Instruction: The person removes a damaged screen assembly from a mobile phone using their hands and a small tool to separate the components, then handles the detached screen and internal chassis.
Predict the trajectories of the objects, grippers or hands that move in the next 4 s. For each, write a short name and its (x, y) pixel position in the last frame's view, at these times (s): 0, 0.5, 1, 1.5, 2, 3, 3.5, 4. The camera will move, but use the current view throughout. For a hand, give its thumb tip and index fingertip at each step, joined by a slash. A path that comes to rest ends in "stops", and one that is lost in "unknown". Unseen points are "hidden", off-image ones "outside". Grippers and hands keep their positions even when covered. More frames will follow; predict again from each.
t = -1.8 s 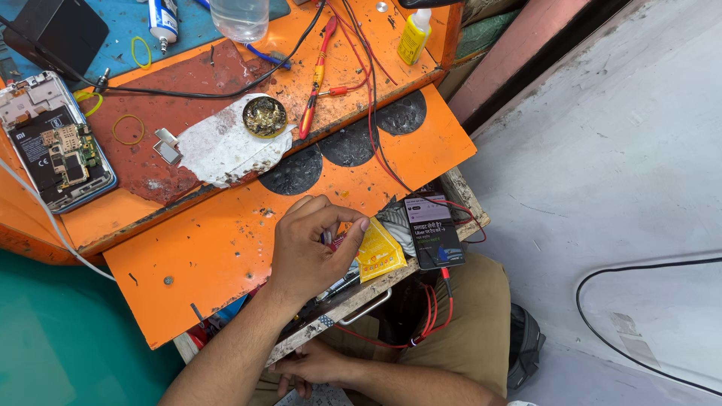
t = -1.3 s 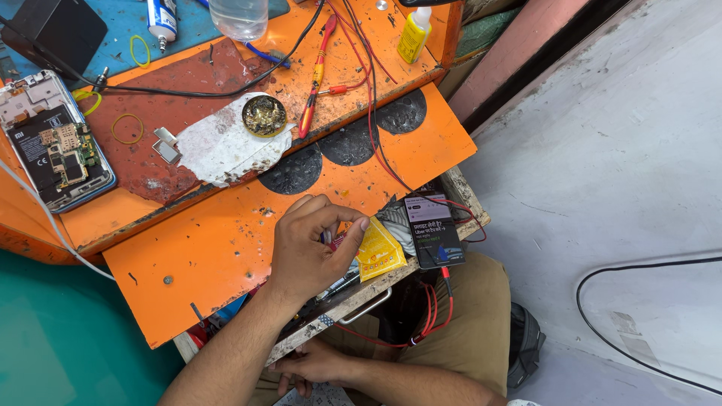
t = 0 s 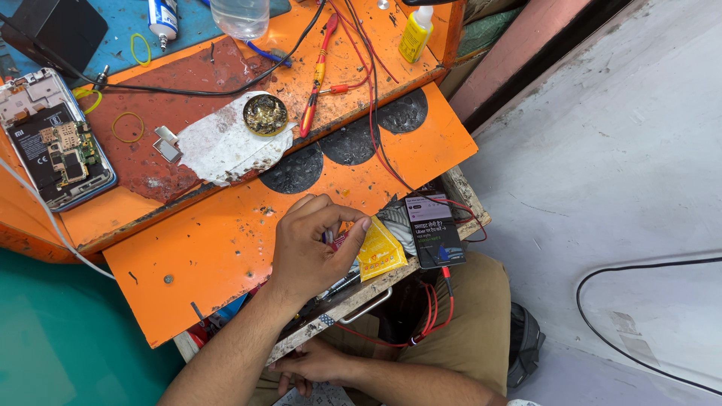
right hand: (274, 367)/(270, 366) (273, 366)/(268, 366) (273, 366)/(269, 366) (273, 366)/(270, 368) (274, 366)/(272, 369) (268, 368)/(265, 358) (380, 371)/(383, 360) (434, 302)/(457, 269)

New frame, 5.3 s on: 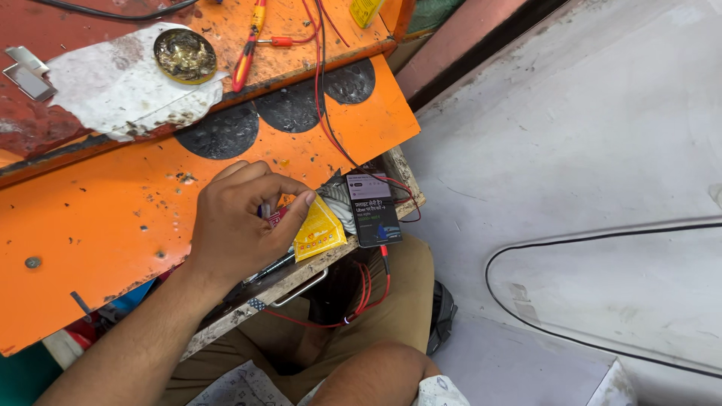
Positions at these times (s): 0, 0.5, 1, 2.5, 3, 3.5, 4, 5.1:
black phone with damaged, taped screen: hidden hidden hidden hidden hidden hidden outside (238, 173)
orange sliding tray with three black circles: (192, 186) (192, 186) (192, 186) (192, 186) (192, 186) (192, 186) (192, 186) (226, 193)
small blue and yellow tool: (265, 210) (246, 210) (253, 214) (216, 188) (196, 194) hidden hidden hidden
left hand: (308, 199)/(299, 199) (292, 200)/(281, 200) (296, 205)/(282, 204) (258, 173)/(253, 179) (237, 174)/(227, 181) (228, 173)/(217, 184) (212, 153)/(211, 151) (191, 139)/(199, 173)

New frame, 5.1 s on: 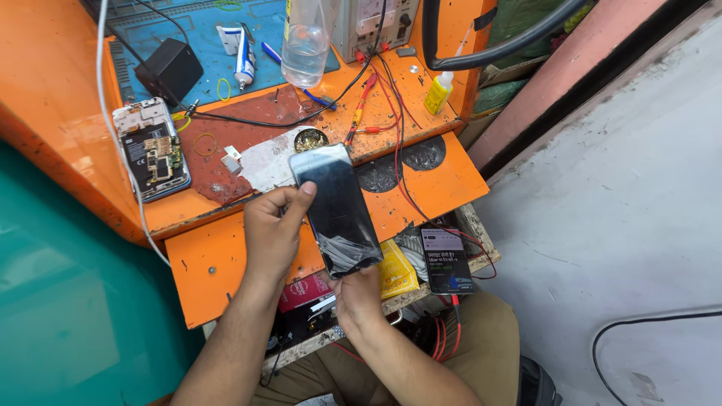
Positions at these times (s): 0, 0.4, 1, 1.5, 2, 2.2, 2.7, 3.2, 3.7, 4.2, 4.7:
black phone with damaged, taped screen: (335, 211) (351, 226) (357, 278) (355, 328) (355, 328) (363, 282) stops
orange sliding tray with three black circles: (327, 229) (335, 240) (343, 250) stops
small blue and yellow tool: hidden hidden hidden (366, 268) (357, 262) (351, 254) (337, 237) (342, 231) (337, 225) stops
left hand: (308, 188)/(310, 212) (325, 197)/(324, 227) (346, 252)/(325, 268) (400, 274)/(385, 276) (368, 266)/(384, 255) (357, 238)/(367, 229) (352, 242)/(360, 232) (348, 251)/(360, 237) (356, 236)/(353, 222) (338, 237)/(356, 222) (339, 235)/(367, 220)
right hand: (340, 254)/(336, 240) (358, 291)/(356, 293) (358, 384)/(350, 367) (370, 333)/(375, 342) (367, 322)/(358, 288) (390, 297)/(381, 314) (427, 282)/(419, 302) (455, 248)/(432, 255) (399, 257)/(389, 238) (393, 252)/(381, 236) (392, 248)/(384, 233)

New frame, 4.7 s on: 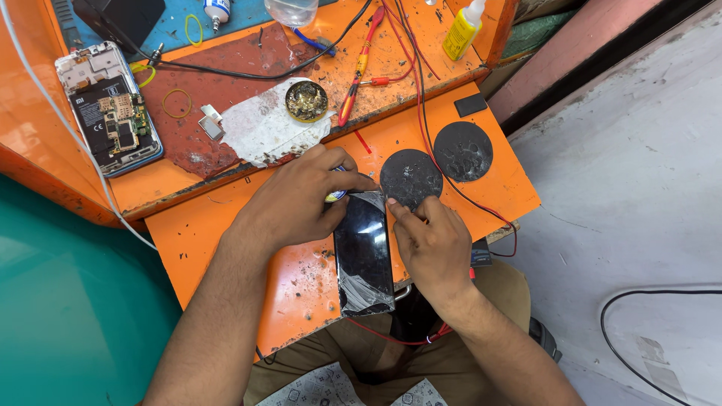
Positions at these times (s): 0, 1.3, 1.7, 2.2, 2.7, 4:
black phone with damaged, taped screen: (363, 253) (365, 255) (359, 259) (359, 261) (370, 262) (372, 271)
small blue and yellow tool: (335, 194) (338, 198) (335, 199) (336, 200) (336, 201) (318, 207)
left hand: (338, 206)/(370, 189) (337, 209)/(370, 195) (342, 212)/(361, 201) (343, 214)/(361, 200) (340, 216)/(368, 201) (311, 240)/(354, 207)
right hand: (398, 219)/(389, 203) (393, 215)/(390, 203) (394, 245)/(394, 220) (361, 333)/(396, 224) (390, 327)/(399, 236) (412, 325)/(395, 243)

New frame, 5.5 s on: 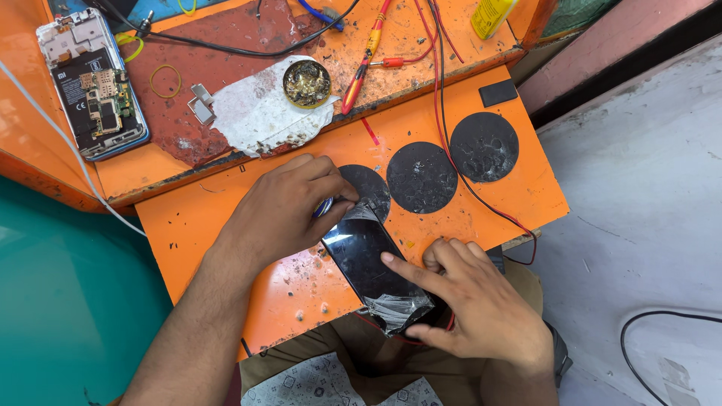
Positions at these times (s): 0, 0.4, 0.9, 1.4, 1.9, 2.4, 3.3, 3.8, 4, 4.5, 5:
black phone with damaged, taped screen: (376, 267) (376, 269) (374, 269) (374, 270) (374, 271) (374, 271) (372, 271) (371, 273) (371, 276) stops
small blue and yellow tool: (324, 206) (328, 203) (313, 210) (309, 215) (307, 219) (319, 205) (291, 232) stops
left hand: (351, 213)/(348, 202) (352, 206)/(347, 198) (340, 213)/(349, 203) (338, 223)/(347, 212) (331, 228)/(346, 213) (350, 208)/(343, 201) (308, 249)/(336, 219) (312, 258)/(333, 219) (312, 261)/(335, 222) (311, 270)/(333, 225) (309, 268)/(330, 228)
right hand: (410, 334)/(388, 254) (402, 336)/(386, 262) (401, 335)/(387, 261) (401, 336)/(387, 262) (401, 336)/(386, 262) (401, 335)/(385, 263) (401, 337)/(384, 264) (415, 332)/(410, 248) (422, 331)/(410, 254) (415, 338)/(404, 260) (412, 341)/(401, 260)

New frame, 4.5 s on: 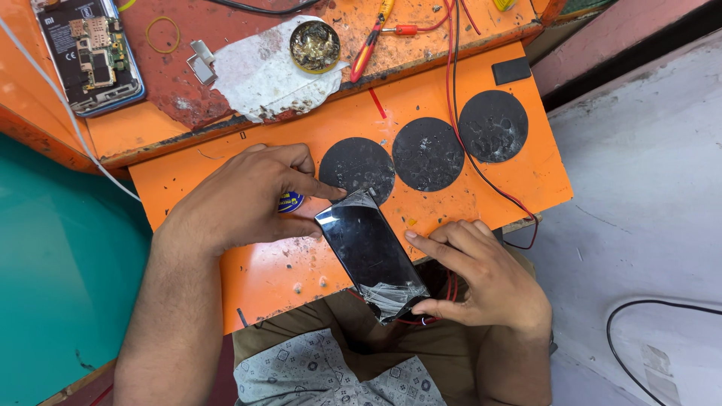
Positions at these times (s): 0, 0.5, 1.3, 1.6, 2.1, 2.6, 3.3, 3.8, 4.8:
left hand: (313, 241)/(339, 196) (311, 239)/(336, 199) (313, 237)/(327, 202) (315, 237)/(329, 201) (317, 242)/(336, 197) (317, 238)/(318, 204) (320, 242)/(307, 207) (320, 241)/(323, 197) (321, 234)/(321, 203)
right hand: (415, 315)/(410, 236) (412, 318)/(407, 236) (408, 319)/(400, 239) (406, 317)/(401, 240) (409, 312)/(407, 250) (407, 311)/(402, 246) (403, 313)/(401, 243) (407, 313)/(410, 259) (405, 310)/(417, 259)

